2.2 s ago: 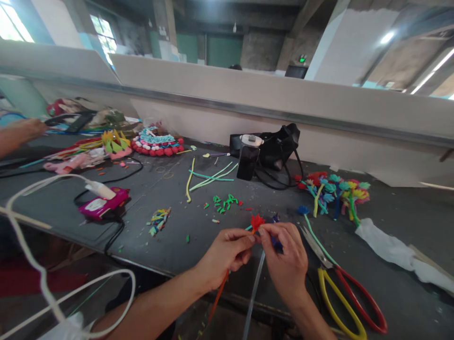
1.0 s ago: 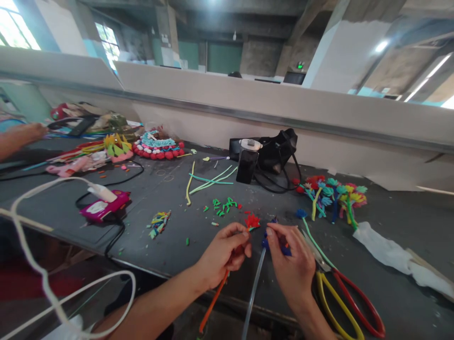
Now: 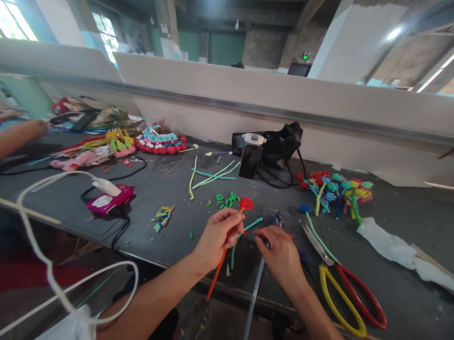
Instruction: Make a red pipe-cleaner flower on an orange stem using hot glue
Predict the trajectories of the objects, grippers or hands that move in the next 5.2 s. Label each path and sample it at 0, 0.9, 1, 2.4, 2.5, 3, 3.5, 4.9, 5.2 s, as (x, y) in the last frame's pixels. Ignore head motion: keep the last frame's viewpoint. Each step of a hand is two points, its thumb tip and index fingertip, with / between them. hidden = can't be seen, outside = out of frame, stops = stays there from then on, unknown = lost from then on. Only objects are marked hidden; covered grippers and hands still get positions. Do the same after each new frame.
blue hot glue gun: (282, 230) (276, 237) (282, 232) (267, 232) (267, 231) (268, 232) hidden (283, 236) (283, 236)
right hand: (259, 237)/(254, 238) (282, 244)/(278, 234) (286, 237)/(285, 233) (270, 243)/(267, 249) (270, 243)/(268, 252) (268, 241)/(272, 257) unknown

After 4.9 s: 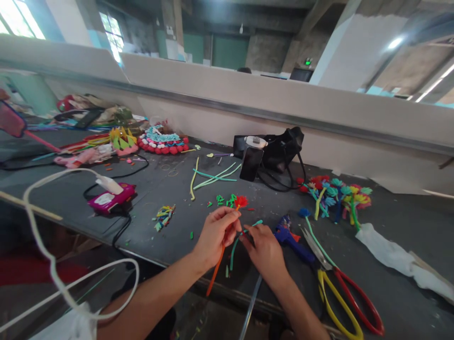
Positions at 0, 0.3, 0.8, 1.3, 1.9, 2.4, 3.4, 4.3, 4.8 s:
red pipe-cleaner flower on orange stem: (240, 203) (241, 204) (253, 215) (261, 222) (261, 223) (261, 223) (264, 227) (255, 217) (246, 207)
small red pipe-cleaner piece: (241, 235) (241, 234) (258, 228) (262, 226) (265, 226) (265, 226) hidden hidden hidden
left hand: (240, 213)/(239, 217) (240, 214)/(240, 218) (251, 223)/(250, 229) (257, 230)/(257, 234) (258, 234)/(259, 235) (258, 235)/(260, 236) (259, 240)/(261, 243) (250, 222)/(252, 229) (243, 218)/(245, 221)
right hand: (247, 235)/(245, 229) (246, 235)/(241, 236) (264, 233)/(264, 231) (266, 232)/(265, 230) (268, 231)/(268, 230) (268, 230)/(268, 230) (269, 235)/(268, 232) (271, 256)/(274, 262) (269, 229)/(267, 230)

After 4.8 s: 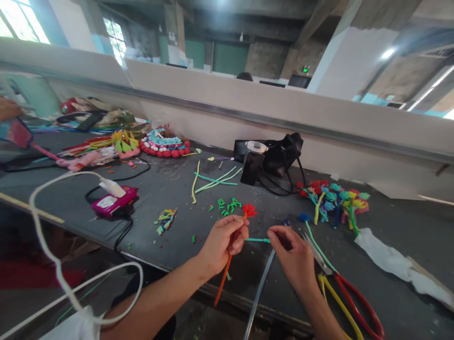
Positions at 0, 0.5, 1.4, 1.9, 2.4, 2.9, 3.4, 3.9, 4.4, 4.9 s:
red pipe-cleaner flower on orange stem: (248, 212) (238, 204) (255, 217) (262, 226) (263, 228) (264, 229) stops
small red pipe-cleaner piece: (253, 213) (253, 213) (274, 232) (266, 230) (267, 230) (268, 231) hidden hidden hidden hidden
left hand: (246, 221)/(247, 224) (237, 214)/(238, 217) (253, 224)/(251, 232) (261, 233)/(259, 239) (262, 237)/(261, 242) (262, 238)/(263, 243) (259, 239)/(262, 242) (254, 244)/(265, 244) (253, 241)/(261, 242) (252, 240)/(260, 241)
right hand: (271, 233)/(269, 234) (258, 210)/(257, 211) (274, 230)/(272, 226) (271, 234)/(268, 231) (272, 233)/(270, 233) (273, 233)/(271, 234) (274, 235)/(274, 228) (275, 238)/(271, 234) (274, 238)/(269, 236) (272, 238)/(268, 237)

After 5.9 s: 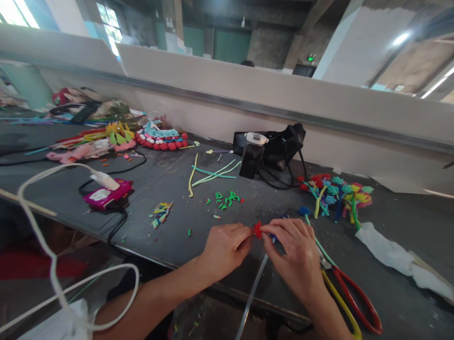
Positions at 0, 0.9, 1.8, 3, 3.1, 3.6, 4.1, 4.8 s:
red pipe-cleaner flower on orange stem: (258, 230) (258, 231) (260, 224) (258, 226) (257, 225) (259, 230) (259, 230) (251, 213)
left hand: (248, 237)/(254, 240) (249, 239)/(254, 241) (251, 229)/(251, 235) (254, 233)/(252, 237) (254, 232)/(253, 237) (258, 235)/(255, 240) (256, 234)/(255, 239) (246, 222)/(247, 226)
right hand: (268, 233)/(262, 231) (268, 234)/(261, 235) (291, 229)/(286, 222) (268, 231)/(265, 228) (267, 231)/(264, 227) (269, 232)/(267, 235) (268, 230)/(266, 232) (279, 229)/(276, 226)

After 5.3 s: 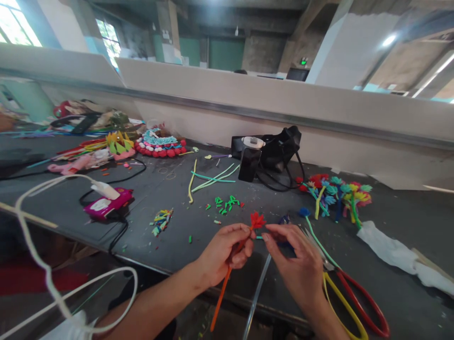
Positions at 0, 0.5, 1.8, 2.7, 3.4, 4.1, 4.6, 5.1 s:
red pipe-cleaner flower on orange stem: (256, 222) (261, 228) (232, 199) (237, 207) (241, 210) (241, 210) (240, 208) (229, 201)
blue hot glue gun: (285, 244) (285, 244) (285, 233) (278, 238) (269, 237) (267, 236) (267, 242) (275, 232)
left hand: (251, 231)/(253, 238) (256, 238)/(257, 246) (230, 209)/(234, 212) (237, 217)/(240, 221) (241, 220)/(240, 224) (241, 220)/(241, 225) (237, 219)/(240, 222) (227, 211)/(230, 214)
right hand: (269, 236)/(267, 230) (271, 234)/(269, 236) (289, 236)/(290, 227) (274, 249)/(271, 247) (267, 245)/(270, 250) (268, 246)/(271, 249) (270, 252)/(272, 246) (285, 239)/(284, 229)

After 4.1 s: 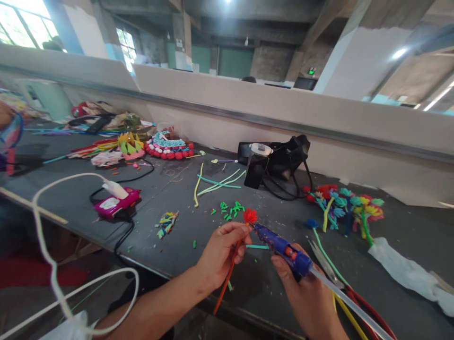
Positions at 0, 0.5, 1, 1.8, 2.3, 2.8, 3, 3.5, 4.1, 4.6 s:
red pipe-cleaner flower on orange stem: (250, 217) (249, 215) (238, 207) (231, 203) (239, 207) (261, 227) (264, 231) (266, 233) stops
blue hot glue gun: (286, 250) (290, 257) (285, 244) (293, 238) stops
small red pipe-cleaner piece: (248, 211) (248, 211) (248, 211) (246, 211) (257, 230) (277, 237) (277, 240) stops
left hand: (250, 228)/(248, 233) (246, 227)/(247, 230) (235, 218)/(238, 220) (228, 213)/(231, 216) (238, 217)/(240, 220) (259, 237)/(258, 242) (262, 240)/(261, 245) (264, 243)/(262, 248) (268, 247)/(265, 251) (267, 249)/(266, 252)
right hand: (278, 258)/(279, 261) (280, 264)/(281, 258) (292, 250)/(291, 239) (249, 215)/(246, 213) (259, 223)/(257, 228) (279, 241)/(277, 238) (278, 244)/(275, 242) (275, 243)/(273, 241) (275, 243)/(274, 242) (276, 242)/(275, 245)

